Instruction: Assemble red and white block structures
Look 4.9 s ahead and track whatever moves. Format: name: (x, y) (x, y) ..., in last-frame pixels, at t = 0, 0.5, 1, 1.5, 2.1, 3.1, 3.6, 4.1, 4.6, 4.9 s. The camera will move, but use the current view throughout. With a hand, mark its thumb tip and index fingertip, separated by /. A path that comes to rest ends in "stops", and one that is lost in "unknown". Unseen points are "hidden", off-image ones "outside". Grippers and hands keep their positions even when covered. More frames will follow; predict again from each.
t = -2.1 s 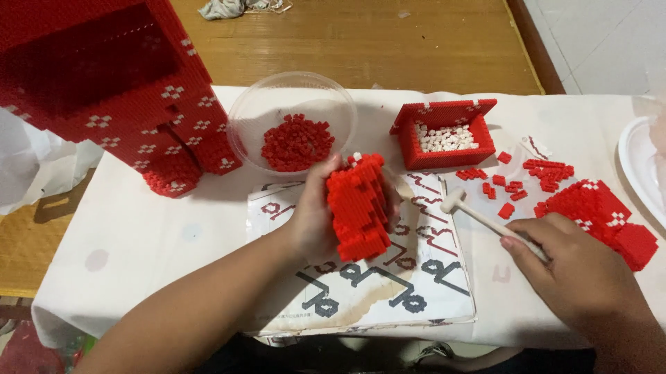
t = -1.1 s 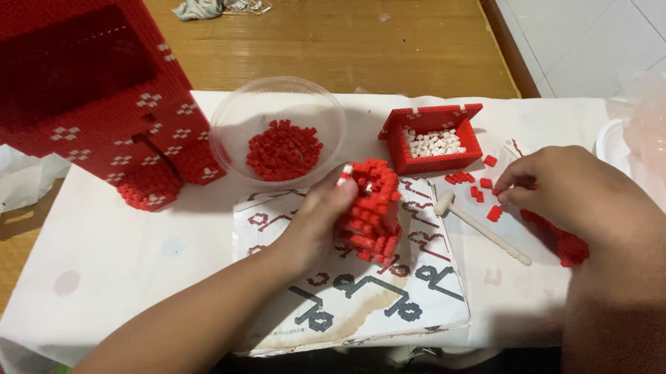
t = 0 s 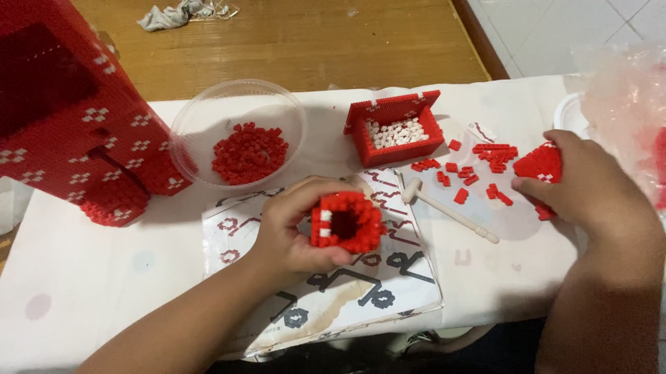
hollow red block structure with white flowers: (348, 222) (329, 200) (356, 210) (298, 211) (298, 211) (298, 211) (298, 211) (312, 222) (335, 226) (332, 227)
small red block piece: (492, 191) (492, 192) (486, 184) (388, 231) (379, 228) (354, 217) (380, 252) (461, 162) (433, 174) (426, 179)
left hand: (348, 264)/(354, 193) (316, 196)/(330, 169) (393, 265)/(368, 194) (379, 243)/(380, 224) (374, 236)/(363, 228) (359, 233)/(342, 189) (368, 266)/(367, 205) (349, 236)/(363, 219) (356, 222)/(356, 185) (346, 230)/(367, 210)
right hand: (515, 184)/(549, 134) (500, 196)/(506, 200) (491, 194)/(487, 191) (388, 238)/(397, 226) (381, 222)/(387, 221) (411, 194)/(415, 168) (384, 265)/(372, 240) (460, 161)/(454, 151) (430, 178)/(429, 166) (421, 188)/(425, 172)

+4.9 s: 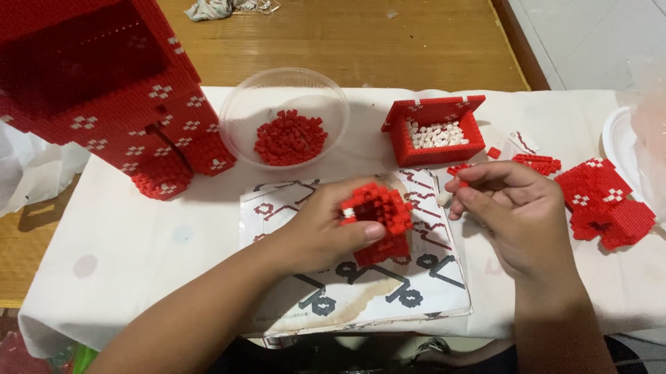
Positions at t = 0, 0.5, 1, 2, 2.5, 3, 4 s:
hollow red block structure with white flowers: (378, 221) (371, 220) (355, 182) (362, 178) (375, 189) (375, 197) (418, 221)
small red block piece: (463, 185) (439, 223) hidden hidden hidden hidden (476, 232)
left hand: (385, 226)/(404, 210) (378, 235)/(392, 204) (321, 135)/(367, 143) (297, 144)/(397, 165) (351, 173)/(362, 144) (365, 179)/(368, 177) (415, 258)/(419, 163)
right hand: (458, 194)/(464, 177) (437, 235)/(443, 213) (418, 214)/(401, 195) (387, 239)/(416, 182) (427, 221)/(446, 193) (416, 240)/(445, 195) (469, 246)/(480, 219)

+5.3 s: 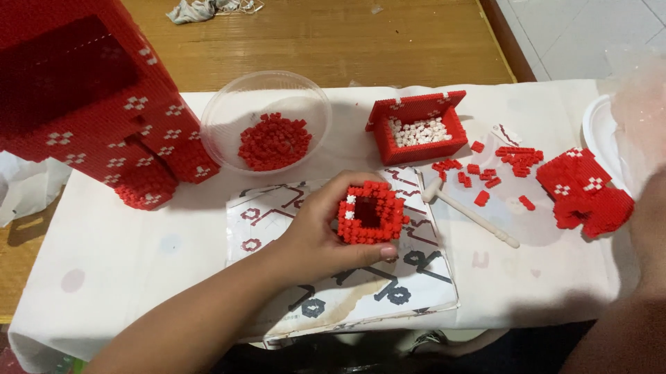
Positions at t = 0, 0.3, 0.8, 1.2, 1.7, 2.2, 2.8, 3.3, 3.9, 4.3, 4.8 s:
hollow red block structure with white flowers: (369, 214) (370, 214) (369, 209) (367, 215) (368, 220) (370, 223) (357, 215) (367, 215) (335, 179) (337, 183) (351, 197)
hollow red block structure with white flowers: (584, 192) (575, 192) (568, 167) (448, 231) (446, 229) (445, 229) (471, 197) (453, 193) stops
small red block piece: hidden hidden hidden hidden hidden hidden hidden hidden (383, 247) (377, 247) (400, 224)
left hand: (393, 256)/(387, 192) (392, 256)/(387, 195) (392, 253)/(383, 187) (394, 254)/(374, 193) (395, 261)/(383, 196) (395, 266)/(388, 202) (337, 191)/(375, 190) (361, 214)/(375, 195) (316, 160)/(339, 159) (323, 166)/(342, 158) (344, 189)/(362, 174)

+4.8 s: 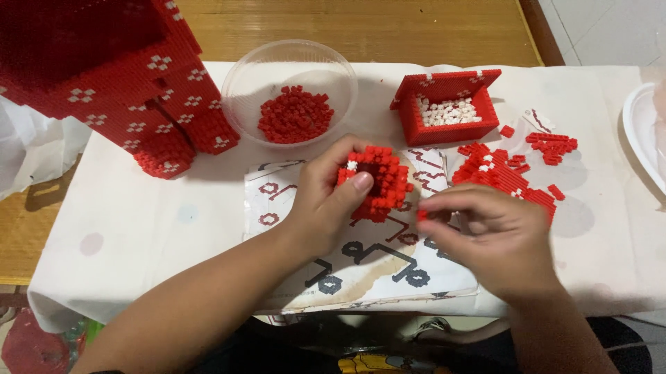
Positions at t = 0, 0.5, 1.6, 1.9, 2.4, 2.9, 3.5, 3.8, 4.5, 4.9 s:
hollow red block structure with white flowers: (376, 184) (384, 196) (388, 195) stops
small red block piece: (423, 215) (427, 206) (429, 202) (429, 201) (437, 196) (437, 204) stops
left hand: (370, 175)/(387, 159) (380, 196)/(391, 176) (390, 201)/(390, 170) stops
right hand: (418, 228)/(425, 206) (424, 219)/(437, 192) (426, 216)/(434, 195) (433, 211)/(436, 189) (440, 203)/(445, 178) (443, 212)/(455, 192) (437, 216)/(449, 200) (437, 212)/(452, 198) (436, 207)/(450, 197) (435, 212)/(450, 202)

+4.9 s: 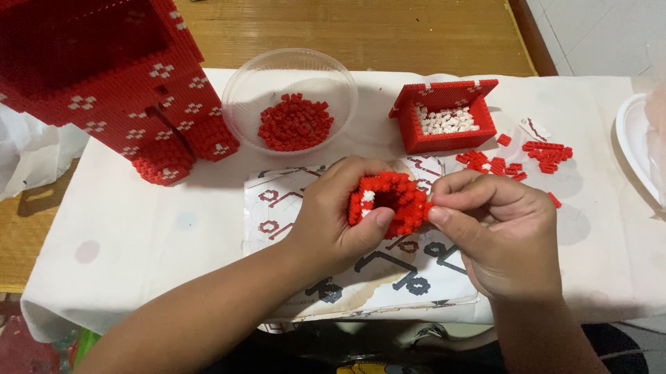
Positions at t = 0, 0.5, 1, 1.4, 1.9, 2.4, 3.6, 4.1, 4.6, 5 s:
hollow red block structure with white flowers: (388, 204) (386, 205) (377, 241) (374, 242) (382, 246) (383, 245) (385, 208) (377, 226) (379, 237) (364, 234)
small red block piece: (428, 209) (424, 208) (424, 265) (422, 265) (430, 269) (430, 263) hidden hidden hidden hidden
left hand: (390, 210)/(391, 177) (385, 215)/(389, 178) (365, 286)/(384, 207) (364, 288)/(382, 208) (373, 292)/(390, 211) (373, 287)/(390, 210) (358, 148)/(408, 184) (374, 156)/(421, 212) (383, 169)/(418, 214) (374, 153)/(417, 204)
right hand: (431, 217)/(445, 207) (427, 219)/(438, 203) (417, 275)/(428, 246) (416, 276)/(426, 248) (427, 285)/(438, 259) (425, 276)/(440, 253) (467, 210)/(435, 236) (417, 227)/(436, 163) (405, 233)/(388, 197) (371, 316)/(389, 168)

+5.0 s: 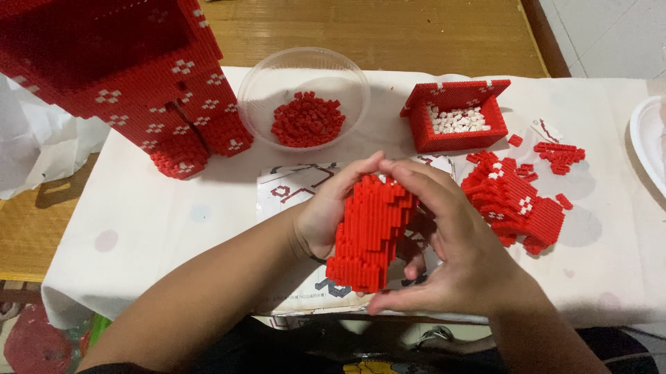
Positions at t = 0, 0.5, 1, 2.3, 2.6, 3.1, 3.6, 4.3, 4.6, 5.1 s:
hollow red block structure with white flowers: (371, 234) (399, 215) (406, 199) (404, 226) (404, 218) (399, 201) (388, 188) (390, 168) (383, 170) (382, 174)
hollow red block structure with white flowers: (513, 203) (513, 203) (513, 203) (513, 203) (513, 203) (513, 203) (513, 203) (518, 180) (470, 150) (447, 165)
left hand: (382, 153)/(425, 206) (376, 147)/(439, 206) (390, 169)/(417, 143) (390, 298)/(414, 160) (387, 298)/(404, 132) (412, 274)/(403, 131) (402, 246)/(393, 130) (373, 196)/(385, 117) (370, 176)/(375, 114) (360, 137)/(379, 121)
right hand: (376, 316)/(397, 169) (392, 280)/(450, 160) (390, 237)/(435, 154) (409, 264)/(430, 195) (419, 261)/(437, 185) (395, 267)/(417, 160) (410, 266)/(447, 141) (526, 170)/(536, 123) (497, 122)/(475, 106) (476, 144)/(453, 113)

